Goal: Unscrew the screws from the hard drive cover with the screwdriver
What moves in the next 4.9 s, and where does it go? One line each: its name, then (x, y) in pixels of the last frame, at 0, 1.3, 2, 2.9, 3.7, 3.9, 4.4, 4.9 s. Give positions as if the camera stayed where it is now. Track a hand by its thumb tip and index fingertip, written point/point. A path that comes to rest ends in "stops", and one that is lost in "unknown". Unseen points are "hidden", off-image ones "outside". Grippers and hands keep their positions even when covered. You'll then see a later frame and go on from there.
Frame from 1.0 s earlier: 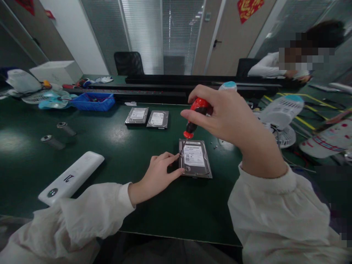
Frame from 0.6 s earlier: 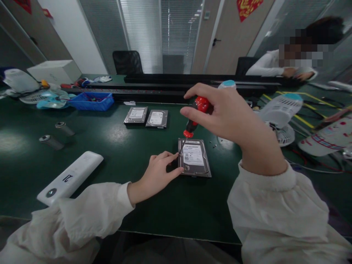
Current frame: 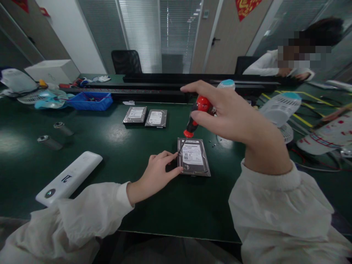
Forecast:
right hand: (189, 112)/(181, 92) (189, 108)/(193, 97) (190, 109)/(190, 101) (193, 108)/(184, 92) (185, 114)/(184, 89) (184, 112)/(189, 103) stops

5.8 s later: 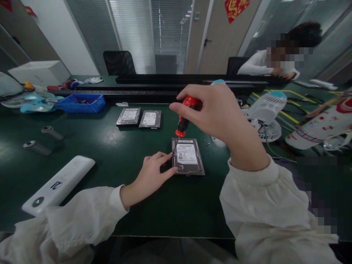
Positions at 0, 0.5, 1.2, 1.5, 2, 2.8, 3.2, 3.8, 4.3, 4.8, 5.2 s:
right hand: (173, 105)/(174, 102) (178, 113)/(169, 96) (177, 112)/(177, 96) (176, 113)/(174, 100) (182, 117)/(176, 105) (173, 112)/(178, 99) (173, 114)/(175, 104) (177, 109)/(168, 93) (180, 113)/(168, 86) (177, 112)/(176, 99) (179, 113)/(178, 102)

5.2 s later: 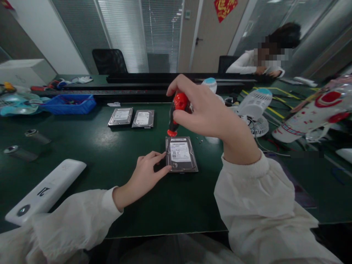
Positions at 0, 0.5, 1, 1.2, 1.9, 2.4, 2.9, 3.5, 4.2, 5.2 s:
right hand: (169, 111)/(168, 100) (167, 108)/(165, 103) (170, 104)/(167, 102) (169, 105)/(164, 101) (175, 115)/(170, 98) (168, 115)/(170, 106) (166, 110)/(172, 106) (171, 112)/(173, 104) (166, 109)/(161, 103) (172, 113)/(162, 97)

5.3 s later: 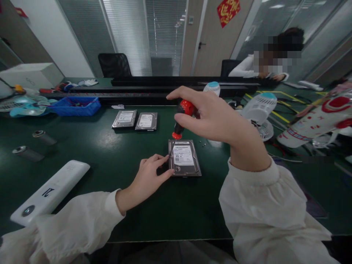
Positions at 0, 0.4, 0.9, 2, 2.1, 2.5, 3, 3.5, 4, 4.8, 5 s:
right hand: (174, 116)/(167, 101) (171, 114)/(167, 101) (169, 114)/(173, 104) (174, 124)/(168, 105) (169, 121)/(169, 107) (171, 116)/(181, 106) (174, 113)/(183, 106) (174, 115)/(174, 103) (172, 117)/(171, 98) (172, 115)/(162, 105) (168, 114)/(163, 107)

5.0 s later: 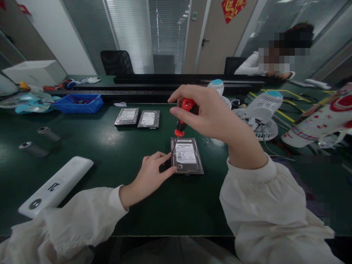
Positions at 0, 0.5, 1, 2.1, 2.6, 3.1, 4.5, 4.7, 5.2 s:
right hand: (173, 111)/(167, 104) (176, 114)/(170, 96) (171, 112)/(175, 99) (177, 109)/(167, 91) (177, 110)/(167, 91) (173, 114)/(165, 97) (177, 114)/(169, 86) (172, 111)/(175, 95) (173, 116)/(175, 100)

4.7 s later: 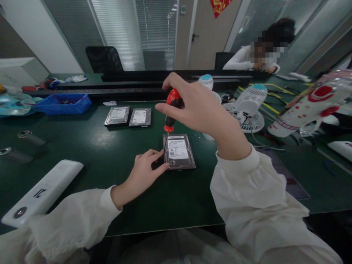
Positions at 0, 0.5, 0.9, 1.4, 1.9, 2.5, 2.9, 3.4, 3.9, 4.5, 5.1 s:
right hand: (159, 106)/(161, 91) (160, 112)/(161, 95) (161, 106)/(164, 99) (163, 104)/(161, 95) (159, 104)/(167, 100) (166, 107)/(166, 102) (166, 102)/(158, 95) (163, 104)/(153, 91) (162, 103)/(155, 94) (163, 107)/(161, 100) (162, 110)/(159, 94)

